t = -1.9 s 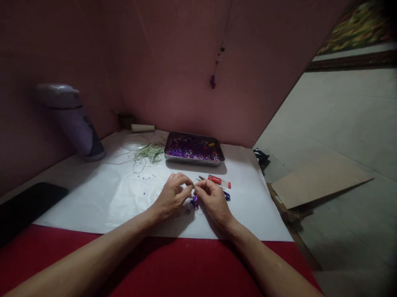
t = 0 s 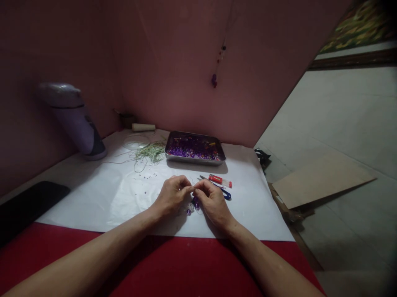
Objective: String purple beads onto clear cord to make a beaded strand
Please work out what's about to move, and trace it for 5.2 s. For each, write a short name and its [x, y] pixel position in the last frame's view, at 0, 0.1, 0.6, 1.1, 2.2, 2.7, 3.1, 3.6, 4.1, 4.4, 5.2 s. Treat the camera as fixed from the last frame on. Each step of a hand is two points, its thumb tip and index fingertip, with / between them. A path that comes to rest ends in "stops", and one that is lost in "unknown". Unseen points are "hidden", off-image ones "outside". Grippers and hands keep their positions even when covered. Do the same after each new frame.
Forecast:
left hand: [192, 187]/[191, 192] [192, 188]/[191, 191] [195, 188]/[194, 188] [194, 185]/[194, 189] [196, 185]/[190, 186] [195, 187]/[190, 186] [194, 186]/[189, 185] [195, 186]/[189, 186] [194, 186]/[189, 185] [194, 186]/[190, 182] [196, 189]/[189, 177]
right hand: [196, 189]/[195, 193] [196, 189]/[195, 193] [195, 190]/[194, 193] [200, 183]/[197, 185] [198, 186]/[201, 190] [199, 190]/[202, 192] [203, 192]/[205, 192] [199, 189]/[196, 179] [195, 189]/[195, 193] stops

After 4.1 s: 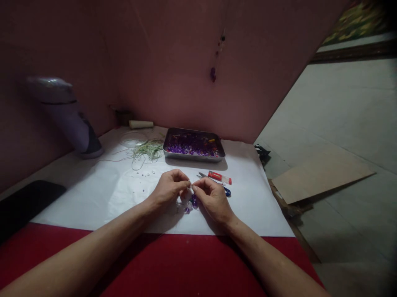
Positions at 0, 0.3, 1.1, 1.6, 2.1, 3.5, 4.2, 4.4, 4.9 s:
left hand: [193, 183]/[188, 183] [193, 183]/[189, 179] [194, 186]/[188, 174] [195, 187]/[188, 175] [197, 187]/[191, 177] [196, 188]/[191, 176] [193, 186]/[187, 174] [194, 186]/[187, 175] [192, 188]/[187, 177]

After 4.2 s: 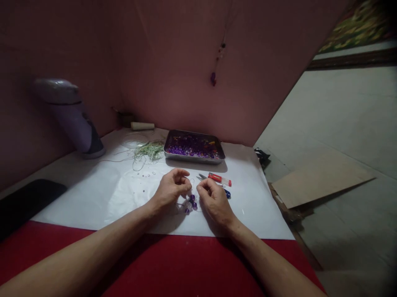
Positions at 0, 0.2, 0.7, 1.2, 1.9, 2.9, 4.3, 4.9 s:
left hand: [193, 187]/[187, 175] [194, 187]/[187, 176] [192, 189]/[187, 178] [189, 190]/[186, 178] [192, 192]/[191, 182] [188, 185]/[189, 186] [192, 192]/[194, 192] [191, 190]/[191, 189]
right hand: [199, 187]/[200, 192] [194, 191]/[193, 190] [195, 190]/[198, 196] [194, 189]/[194, 190] [189, 192]/[191, 189] [194, 188]/[195, 191] [194, 190]/[197, 186] [191, 193]/[189, 190]

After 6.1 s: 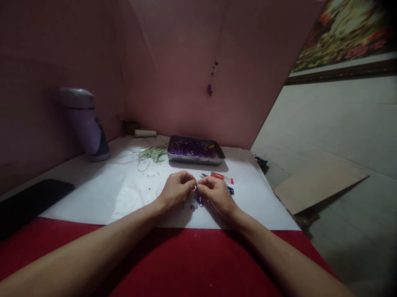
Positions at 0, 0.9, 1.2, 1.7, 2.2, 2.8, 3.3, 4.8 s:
left hand: [198, 182]/[195, 184] [196, 184]/[197, 185] [196, 181]/[196, 178] [195, 188]/[200, 180] [199, 180]/[200, 181] [198, 181]/[196, 179] [197, 182]/[196, 175] [200, 181]/[197, 184]
right hand: [196, 185]/[197, 187] [196, 184]/[198, 189] [199, 183]/[199, 188] [200, 182]/[200, 186] [200, 181]/[200, 186] [199, 182]/[200, 186] [199, 183]/[200, 187] [201, 179]/[202, 184]

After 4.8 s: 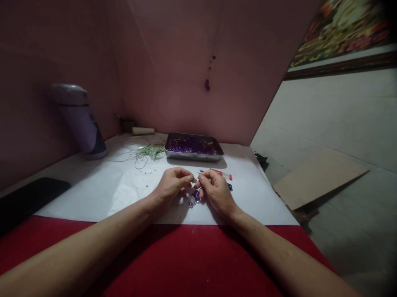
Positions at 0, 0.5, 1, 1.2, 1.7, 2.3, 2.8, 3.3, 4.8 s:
right hand: [199, 175]/[200, 180] [204, 175]/[204, 180] [203, 176]/[201, 177] [197, 179]/[194, 174] [195, 180]/[198, 182] stops

